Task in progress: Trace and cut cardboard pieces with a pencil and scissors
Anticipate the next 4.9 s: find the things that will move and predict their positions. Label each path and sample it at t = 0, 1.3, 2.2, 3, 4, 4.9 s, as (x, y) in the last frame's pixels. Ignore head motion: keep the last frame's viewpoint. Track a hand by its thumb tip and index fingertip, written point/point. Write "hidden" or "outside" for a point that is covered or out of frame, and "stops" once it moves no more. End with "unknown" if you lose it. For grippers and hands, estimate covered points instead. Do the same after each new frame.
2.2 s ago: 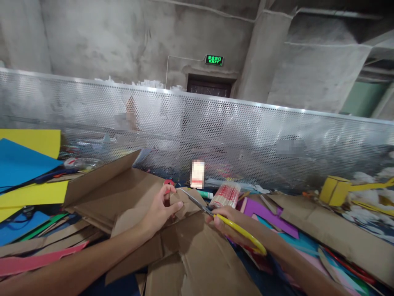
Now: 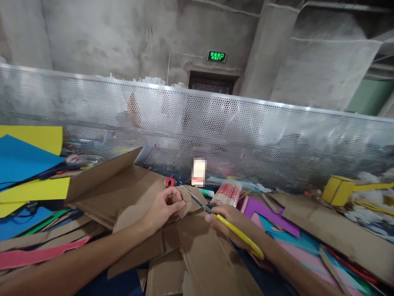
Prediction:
small cardboard piece: (183, 203) (178, 195) stops
left hand: (187, 203)/(179, 202) (181, 192)/(179, 193) (180, 192)/(181, 195) (181, 193)/(181, 197) stops

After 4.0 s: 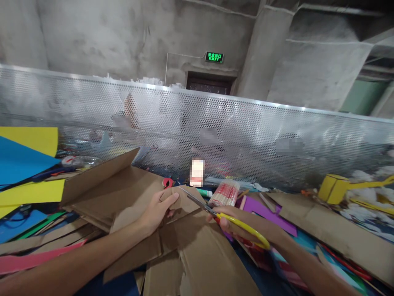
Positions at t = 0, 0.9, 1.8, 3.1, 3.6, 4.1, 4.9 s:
scissors with yellow and red handles: (224, 219) (223, 219) (222, 219) (225, 211) (210, 239) (210, 257) (210, 257)
small cardboard piece: (177, 197) (175, 198) (174, 199) (176, 199) (180, 201) (187, 224) (195, 225)
left hand: (178, 194)/(178, 200) (179, 194)/(177, 200) (179, 196)/(176, 203) (187, 201)/(182, 198) (184, 206)/(175, 204) (188, 224)/(189, 224) (200, 235)/(196, 233)
right hand: (221, 219)/(209, 224) (209, 221)/(225, 227) (204, 219)/(220, 228) (207, 208)/(212, 213) (209, 250)/(211, 235) (195, 245)/(188, 211) (199, 226)/(201, 230)

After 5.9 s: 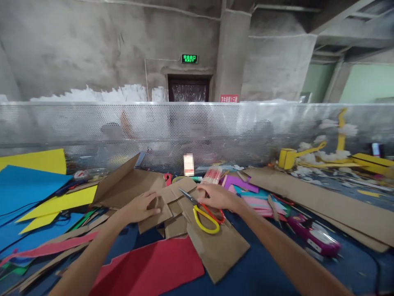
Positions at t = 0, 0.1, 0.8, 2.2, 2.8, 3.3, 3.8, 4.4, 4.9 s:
large notched cardboard sheet: (195, 219) (195, 219) (195, 219) (194, 215) (200, 211) (205, 209) (201, 222) (202, 231) (202, 231)
left hand: (159, 210)/(161, 198) (159, 220)/(163, 199) (160, 216)/(177, 208) (155, 206)/(174, 198) (159, 204)/(157, 193) (141, 189)/(139, 189) (163, 201)/(169, 197) (175, 207)/(182, 208) (176, 209)/(182, 201)
right hand: (200, 201)/(197, 191) (194, 206)/(193, 190) (200, 202)/(200, 189) (209, 183)/(203, 188) unknown

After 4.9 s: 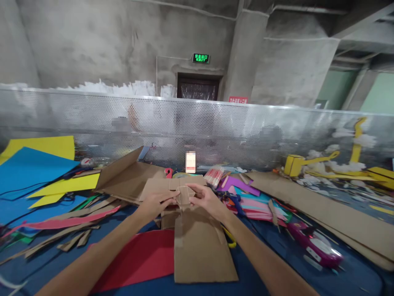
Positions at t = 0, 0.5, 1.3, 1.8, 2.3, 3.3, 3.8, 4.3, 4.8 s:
left hand: (174, 201)/(181, 194) (174, 197)/(180, 192) (177, 199)/(180, 193) (176, 201)/(180, 195) (173, 200)/(180, 194) (178, 197)/(179, 186) (177, 196)/(180, 185) (183, 203)/(182, 197) (167, 198)/(169, 189)
right hand: (189, 200)/(185, 187) (192, 196)/(188, 185) (192, 195)/(189, 185) (191, 200)/(188, 185) (189, 194)/(186, 185) (190, 193)/(188, 186) (189, 194)/(188, 186) (184, 198)/(180, 193) (214, 176)/(213, 176)

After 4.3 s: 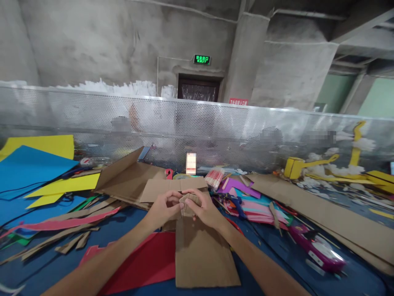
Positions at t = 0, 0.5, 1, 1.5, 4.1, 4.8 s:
large notched cardboard sheet: (199, 228) (198, 221) (196, 223) (195, 221) (193, 209) (186, 198)
left hand: (185, 205)/(183, 200) (168, 200)/(170, 191) (156, 196)/(166, 190) (156, 193)/(159, 190) (161, 208)/(178, 213) (153, 188)/(158, 187)
right hand: (186, 201)/(182, 195) (216, 178)/(215, 178) (211, 183)/(210, 183) (210, 184)/(209, 184) (222, 185)/(212, 182) (213, 183)/(208, 179)

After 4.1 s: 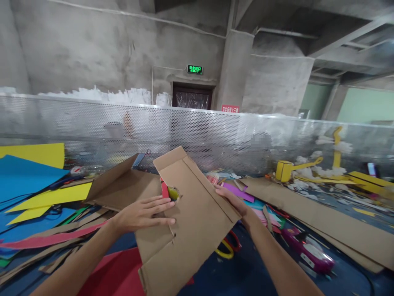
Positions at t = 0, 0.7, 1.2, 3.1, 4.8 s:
large notched cardboard sheet: (188, 215) (181, 204) (180, 203) (186, 186) (189, 181)
left hand: (155, 217)/(173, 221) (147, 195)/(153, 195) (153, 200)/(158, 192) (151, 195)/(148, 196) (153, 193)/(153, 189)
right hand: (215, 190)/(206, 188) (207, 189)/(202, 185) (205, 189)/(201, 185) unknown

